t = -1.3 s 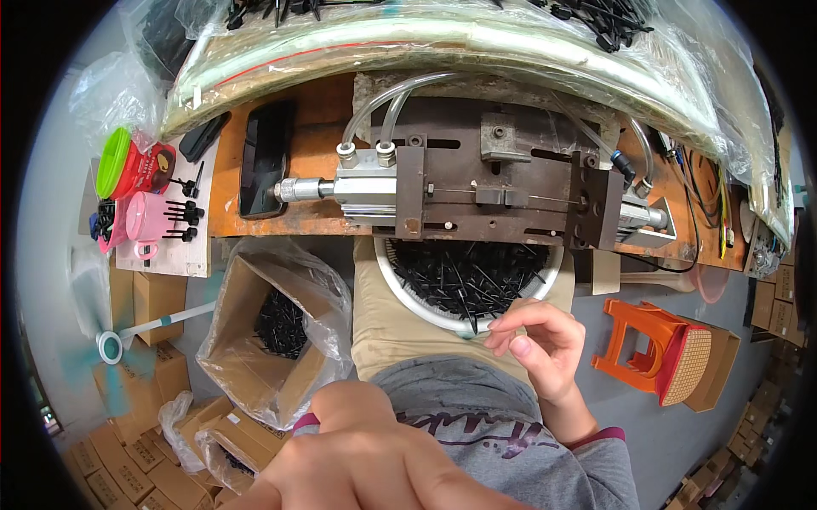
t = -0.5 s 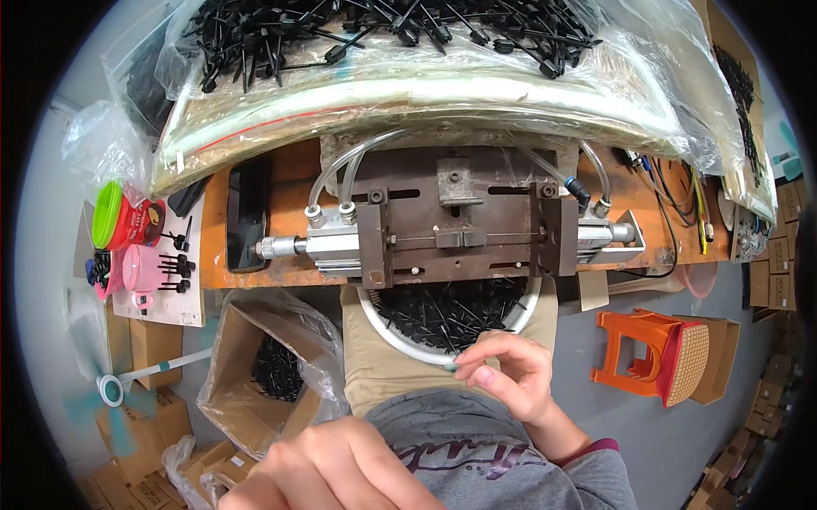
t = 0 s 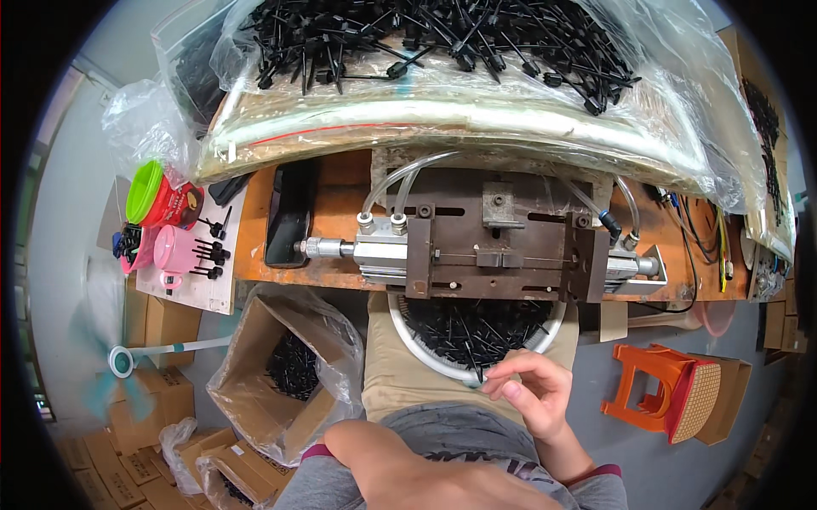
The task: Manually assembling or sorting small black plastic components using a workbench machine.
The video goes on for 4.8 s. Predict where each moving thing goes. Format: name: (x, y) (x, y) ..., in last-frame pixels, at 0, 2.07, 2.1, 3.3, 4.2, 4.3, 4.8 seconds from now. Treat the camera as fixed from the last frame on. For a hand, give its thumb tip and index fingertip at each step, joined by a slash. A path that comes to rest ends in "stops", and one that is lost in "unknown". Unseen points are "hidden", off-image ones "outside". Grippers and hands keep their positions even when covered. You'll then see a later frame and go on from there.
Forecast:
left hand: outside outside outside (451, 469)/outside (497, 400)/(473, 394) (494, 394)/(465, 386) (478, 371)/(481, 370)

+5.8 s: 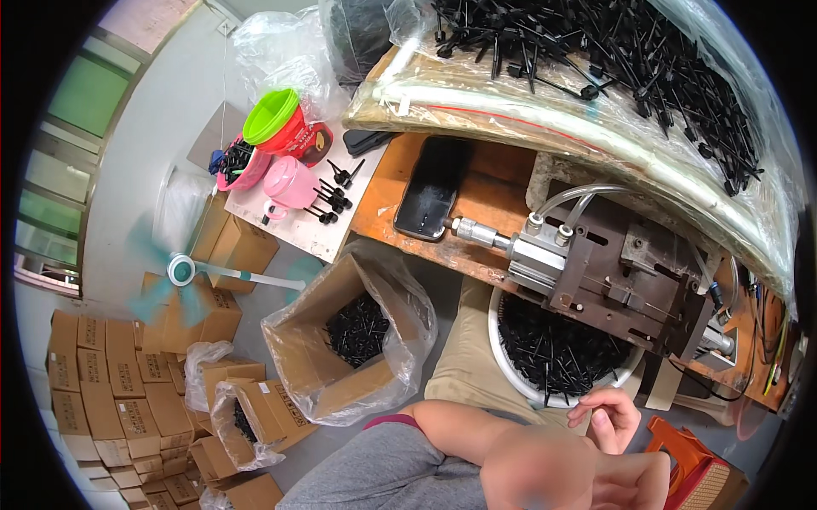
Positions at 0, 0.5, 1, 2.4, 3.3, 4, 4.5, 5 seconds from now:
black plastic stem part: hidden hidden hidden hidden (709, 142) (726, 169) (741, 192) (627, 350)
black plastic stem part: hidden hidden hidden hidden hidden (723, 194) (716, 181) (604, 361)
left hand: outside outside outside (608, 399)/(607, 397) (579, 384)/(592, 370) (574, 403)/(565, 380) (612, 377)/(619, 324) (595, 360)/(612, 335)
right hand: (596, 413)/(585, 399) (595, 413)/(584, 401) (590, 415)/(582, 400) (613, 413)/(607, 394) (701, 150)/(715, 140) (726, 176)/(722, 164) (749, 221)/(742, 192) (629, 387)/(635, 362)

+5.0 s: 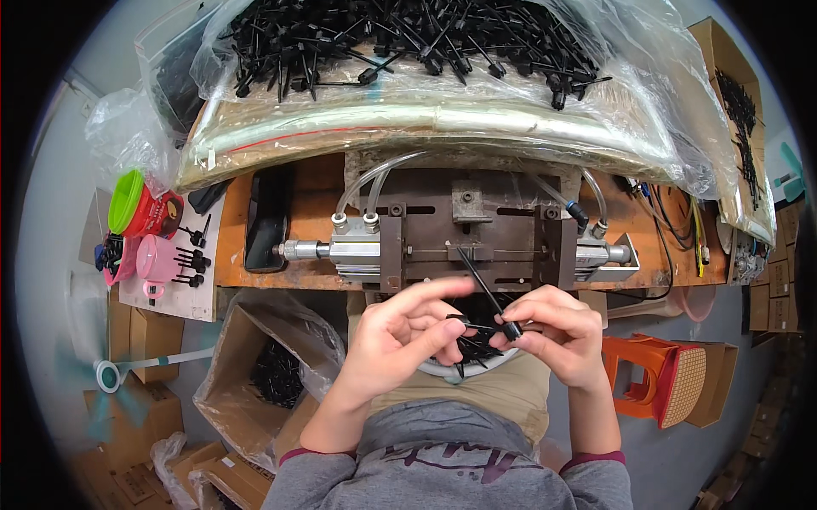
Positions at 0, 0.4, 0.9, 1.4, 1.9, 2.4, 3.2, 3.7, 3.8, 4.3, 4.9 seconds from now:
black plastic stem part: (493, 303) (488, 279) (468, 245) (441, 238) hidden hidden hidden hidden hidden hidden hidden
black plastic stem part: (467, 324) (397, 311) (420, 321) (389, 289) (391, 308) (465, 251) (471, 242) (476, 294) hidden hidden hidden
bunch of black plastic stem parts: hidden hidden hidden hidden hidden hidden (558, 89) (547, 79) (533, 77) (528, 79) (557, 66)
left hand: (455, 326)/(467, 296) (421, 347)/(402, 308) (440, 356)/(426, 320) (400, 307)/(393, 286) (395, 312)/(393, 289) (466, 318)/(468, 299) (470, 306)/(472, 293) (480, 362)/(481, 339) (481, 377)/(488, 342) (492, 386)/(511, 343) (453, 359)/(462, 329)
right hand: (513, 337)/(505, 312) (500, 324)/(496, 302) (477, 317)/(471, 292) (433, 303)/(444, 289) (438, 331)/(442, 317) (463, 376)/(462, 358) (569, 232)/(575, 220) (568, 85)/(539, 44) (557, 87)/(526, 47) (543, 87)/(518, 67) (560, 23)/(564, 23)

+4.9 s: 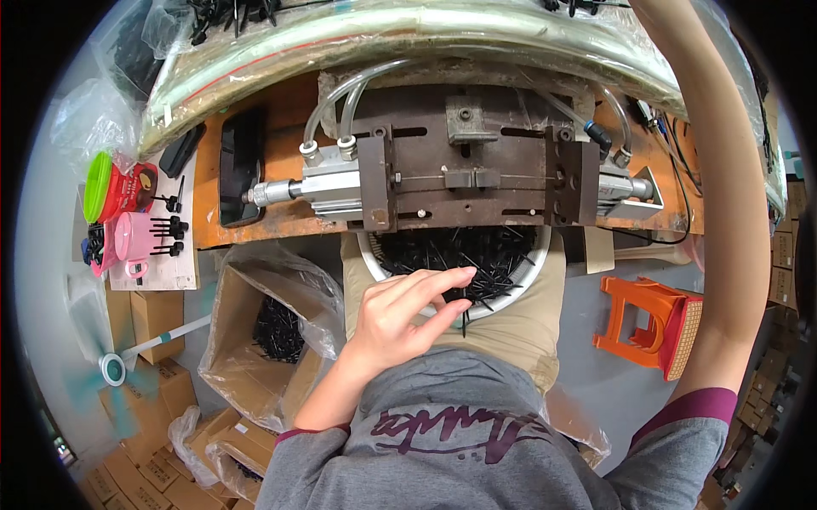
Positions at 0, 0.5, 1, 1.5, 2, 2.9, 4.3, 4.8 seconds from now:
bunch of black plastic stem parts: outside outside (601, 198) (622, 248) (595, 268) (531, 274) (568, 280) (568, 281)
black plastic stem part: hidden hidden (485, 278) (474, 173) (474, 172) hidden hidden hidden
black plastic stem part: hidden hidden hidden hidden hidden (499, 242) (474, 170) (473, 172)
left hand: (456, 306)/(465, 272) (460, 274)/(454, 219) (477, 313)/(480, 262) (478, 248)/(478, 227) (478, 247)/(477, 225) (495, 297)/(496, 263) (469, 254)/(477, 224) (471, 251)/(477, 227)

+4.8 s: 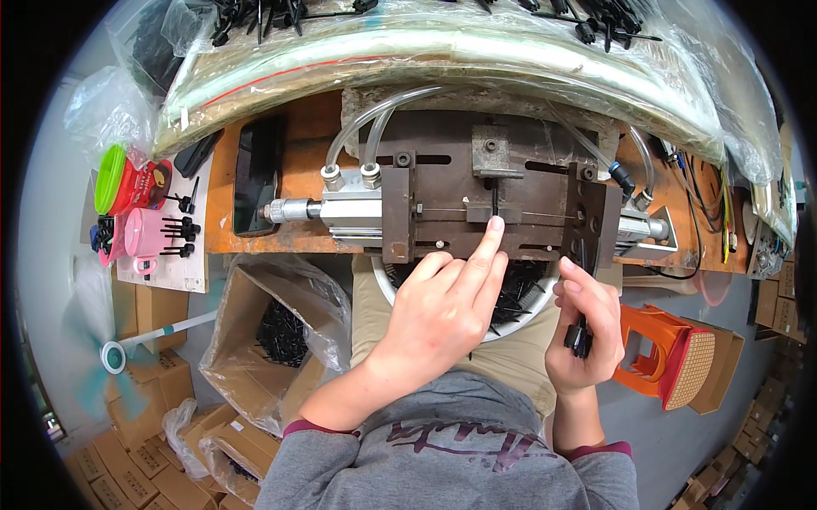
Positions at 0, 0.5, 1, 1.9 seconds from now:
bunch of black plastic stem parts: (580, 321) (551, 316) (563, 327) (522, 262)
black plastic stem part: (495, 204) (492, 233) hidden hidden
black plastic stem part: hidden hidden (495, 210) (495, 232)
left hand: (486, 282)/(494, 258) (522, 353)/(531, 319) (486, 285)/(496, 261) (478, 309)/(489, 286)
right hand: (561, 303)/(569, 283) (517, 316)/(526, 274) (530, 310)/(556, 272) (510, 307)/(520, 290)

